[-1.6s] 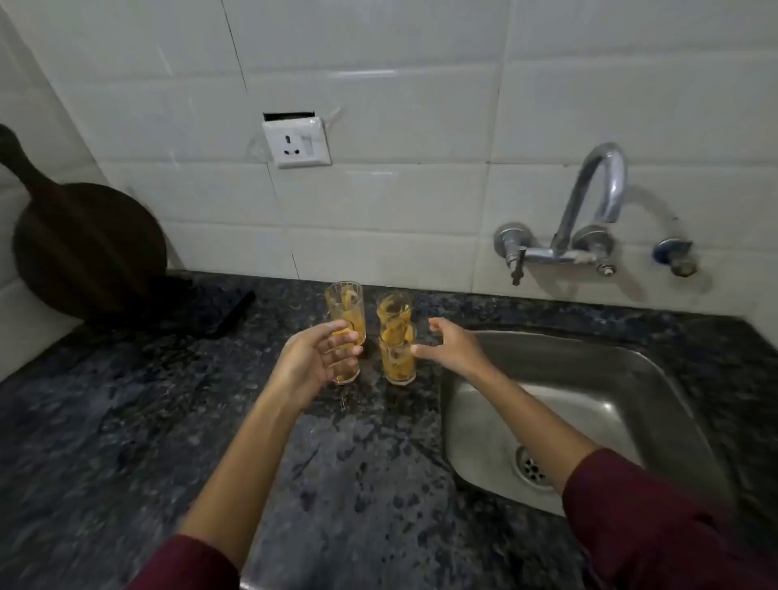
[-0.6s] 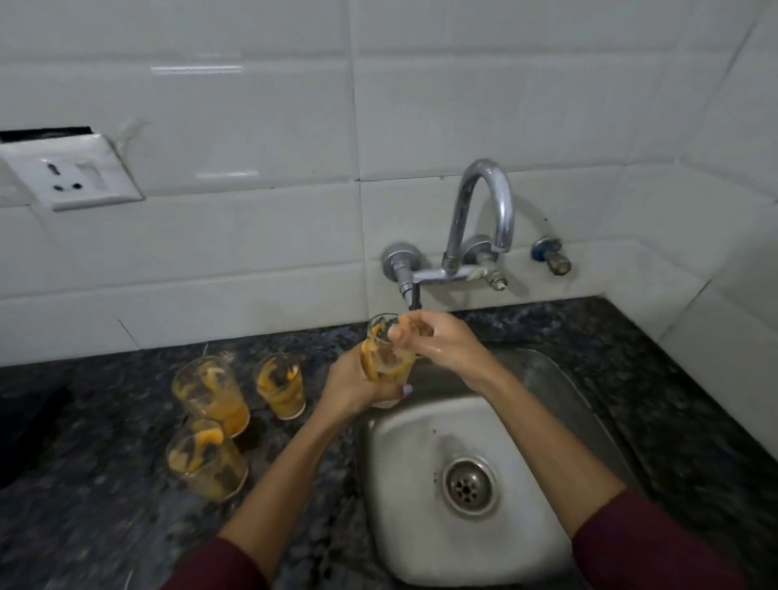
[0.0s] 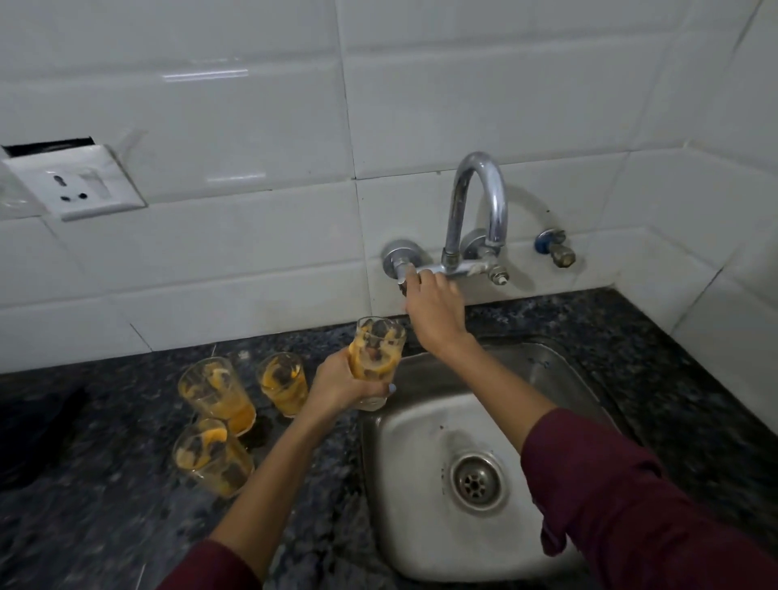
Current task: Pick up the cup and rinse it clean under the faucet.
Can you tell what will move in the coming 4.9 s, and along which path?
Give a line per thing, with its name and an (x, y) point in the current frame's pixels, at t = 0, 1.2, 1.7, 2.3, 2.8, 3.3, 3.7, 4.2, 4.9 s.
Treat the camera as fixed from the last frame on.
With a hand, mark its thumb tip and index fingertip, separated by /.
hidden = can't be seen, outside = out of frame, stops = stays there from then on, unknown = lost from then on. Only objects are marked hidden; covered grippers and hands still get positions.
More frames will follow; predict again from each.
small clear drinking glass: (376, 361) (449, 371) (457, 351) (446, 355) (448, 353) (448, 351) (446, 344) (449, 348) (446, 418)
left hand: (396, 388)/(379, 364) (428, 350)/(435, 353) (440, 324)/(442, 337) (431, 327)/(437, 339) (434, 324)/(438, 334) (436, 323)/(444, 337) (441, 322)/(442, 328) (439, 329)/(453, 337) (445, 383)/(465, 407)
right hand: (408, 297)/(413, 267) (460, 374)/(454, 379) (472, 351)/(459, 347) (463, 360)/(447, 352) (456, 351)/(444, 344) (461, 348)/(448, 343) (467, 352)/(451, 344) (465, 360)/(450, 353) (469, 385)/(459, 395)

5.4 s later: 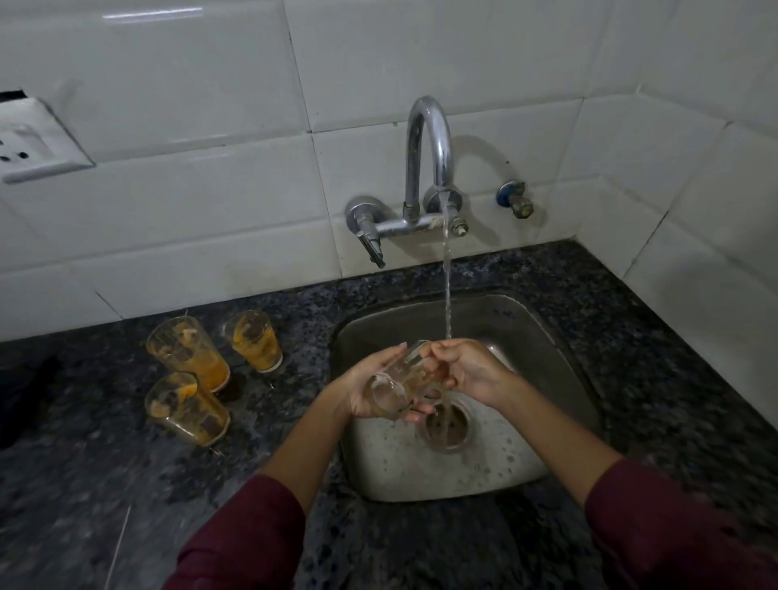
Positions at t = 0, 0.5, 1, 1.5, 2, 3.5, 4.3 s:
small clear drinking glass: (405, 381) (428, 319) (429, 318) (431, 309) (431, 305) (436, 315) (440, 307)
left hand: (410, 344)/(443, 381) (449, 322)/(436, 307) (450, 326)/(457, 312) (453, 315)/(444, 287) (455, 321)/(421, 265) (425, 284)/(433, 296) (430, 293)/(436, 299)
right hand: (430, 349)/(420, 356) (446, 278)/(436, 298) (451, 283)/(440, 298) (453, 271)/(439, 287) (446, 273)/(431, 291) (427, 354)/(440, 274) (435, 353)/(436, 266)

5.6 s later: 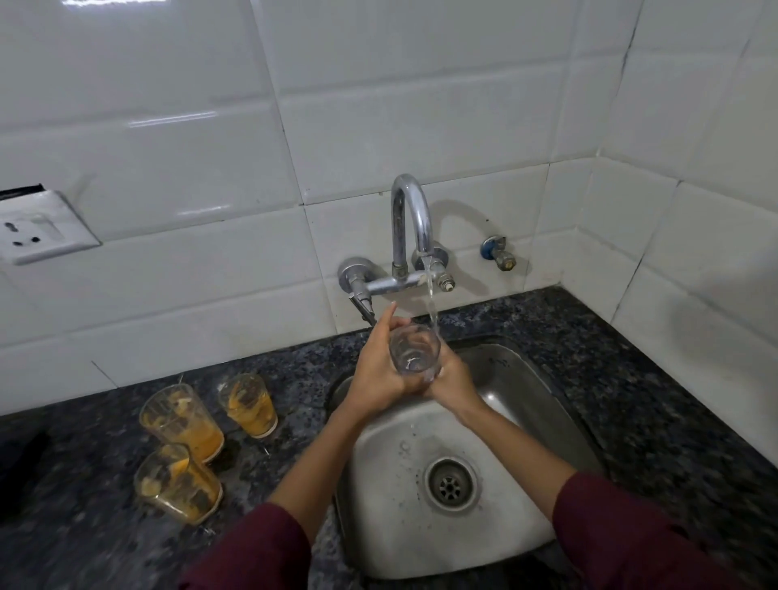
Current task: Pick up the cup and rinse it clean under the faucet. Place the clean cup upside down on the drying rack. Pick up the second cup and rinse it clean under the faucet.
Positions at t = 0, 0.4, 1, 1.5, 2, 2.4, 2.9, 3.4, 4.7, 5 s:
small clear drinking glass: (415, 353) (456, 366) (460, 401) (438, 400) (330, 367) outside outside outside stops
small clear drinking glass: (179, 484) (179, 484) (179, 484) (179, 484) (179, 484) (179, 484) hidden hidden (329, 421) (344, 408)
left hand: (437, 381)/(398, 306) (374, 321)/(351, 326) (376, 335)/(361, 324) (457, 435)/(436, 386) (337, 402)/(314, 362) outside outside outside (350, 434)/(323, 403) (363, 416)/(339, 387)
right hand: (403, 383)/(408, 343) (450, 407)/(467, 358) (476, 418)/(462, 370) (425, 413)/(439, 351) (295, 377)/(313, 335) outside outside outside (366, 302)/(374, 297) (361, 323)/(366, 288)

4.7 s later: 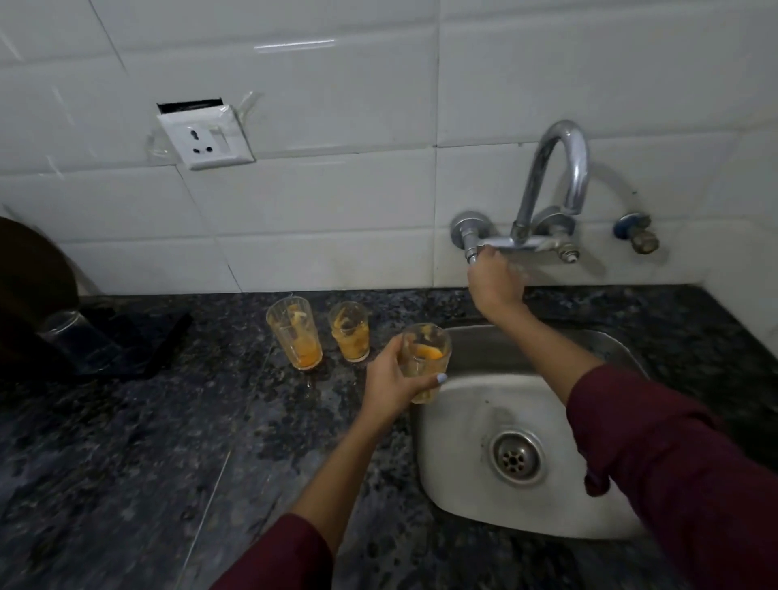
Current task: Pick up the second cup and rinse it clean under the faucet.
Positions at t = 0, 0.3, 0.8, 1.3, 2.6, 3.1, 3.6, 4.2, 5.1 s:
small clear drinking glass: (424, 361) (439, 353) (500, 347) (502, 320) (512, 325) (508, 317) (506, 332) (501, 353) (498, 405)
left hand: (444, 377)/(423, 343) (459, 365)/(439, 332) (529, 366)/(519, 322) (494, 309)/(489, 303) (499, 300)/(502, 310) (494, 292)/(515, 306) (494, 304)/(504, 321) (487, 330)/(509, 357) (515, 367)/(532, 426)
right hand: (481, 257)/(488, 254) (471, 276)/(483, 242) (521, 354)/(515, 343) (528, 305)/(512, 309) (524, 322)/(511, 315) (527, 314)/(518, 311) (528, 350)/(517, 340) (522, 370)/(513, 364) (539, 384)/(528, 388)

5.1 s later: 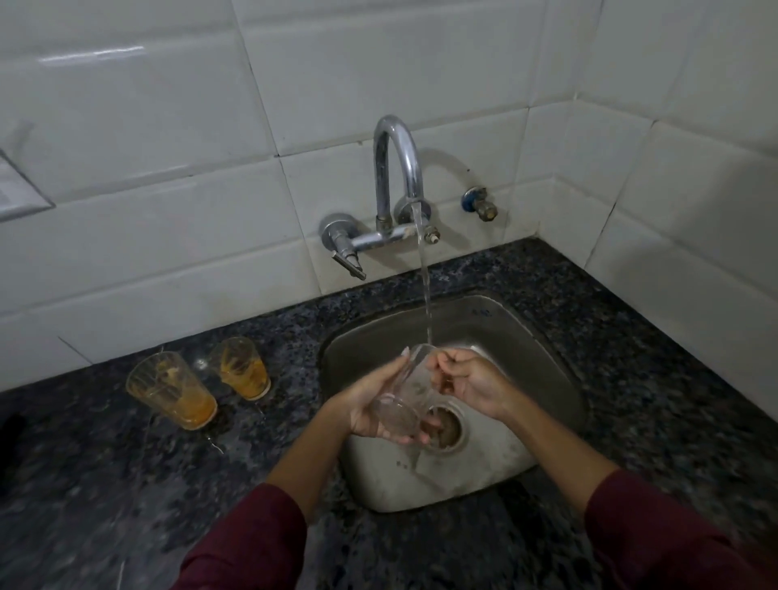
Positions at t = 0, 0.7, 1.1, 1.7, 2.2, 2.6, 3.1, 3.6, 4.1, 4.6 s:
small clear drinking glass: (406, 392) (417, 335) (418, 326) (420, 328) (412, 339) (413, 345) (411, 369) (428, 336) (438, 323) (427, 334)
left hand: (411, 352)/(440, 399) (443, 336)/(430, 318) (445, 340)/(416, 303) (442, 338)/(413, 302) (440, 343)/(420, 313) (436, 342)/(417, 298) (437, 347)/(423, 345) (423, 311)/(421, 319) (414, 311)/(416, 308) (428, 314)/(421, 289)
right hand: (435, 360)/(427, 367) (433, 296)/(426, 313) (428, 294)/(418, 314) (431, 296)/(420, 314) (426, 296)/(416, 315) (431, 300)/(423, 318) (430, 329)/(414, 321) (411, 367)/(426, 300) (429, 355)/(425, 288) (410, 352)/(422, 303)

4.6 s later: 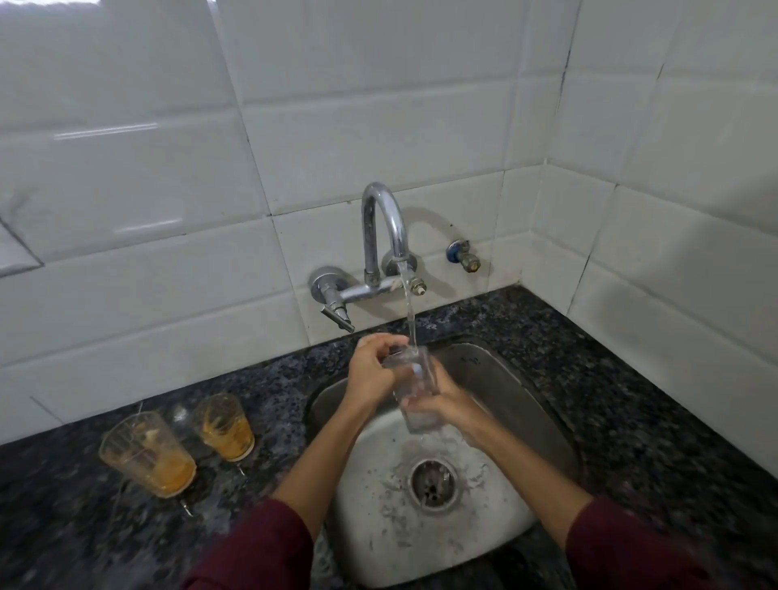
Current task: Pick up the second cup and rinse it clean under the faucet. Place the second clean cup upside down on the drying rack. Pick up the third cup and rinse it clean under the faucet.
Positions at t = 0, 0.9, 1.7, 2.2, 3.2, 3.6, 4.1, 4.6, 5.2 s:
small clear drinking glass: (416, 388) (420, 390) (432, 421) (401, 400) outside outside outside outside outside
left hand: (417, 367)/(409, 343) (357, 317)/(332, 316) (392, 427)/(391, 375) (427, 429)/(396, 409) outside outside outside (139, 493)/(102, 449) (177, 462)/(131, 446)
right hand: (399, 408)/(410, 356) (408, 421)/(416, 365) (450, 446)/(438, 397) (389, 406)/(402, 330) outside outside outside (83, 440)/(81, 401) (343, 338)/(351, 315)

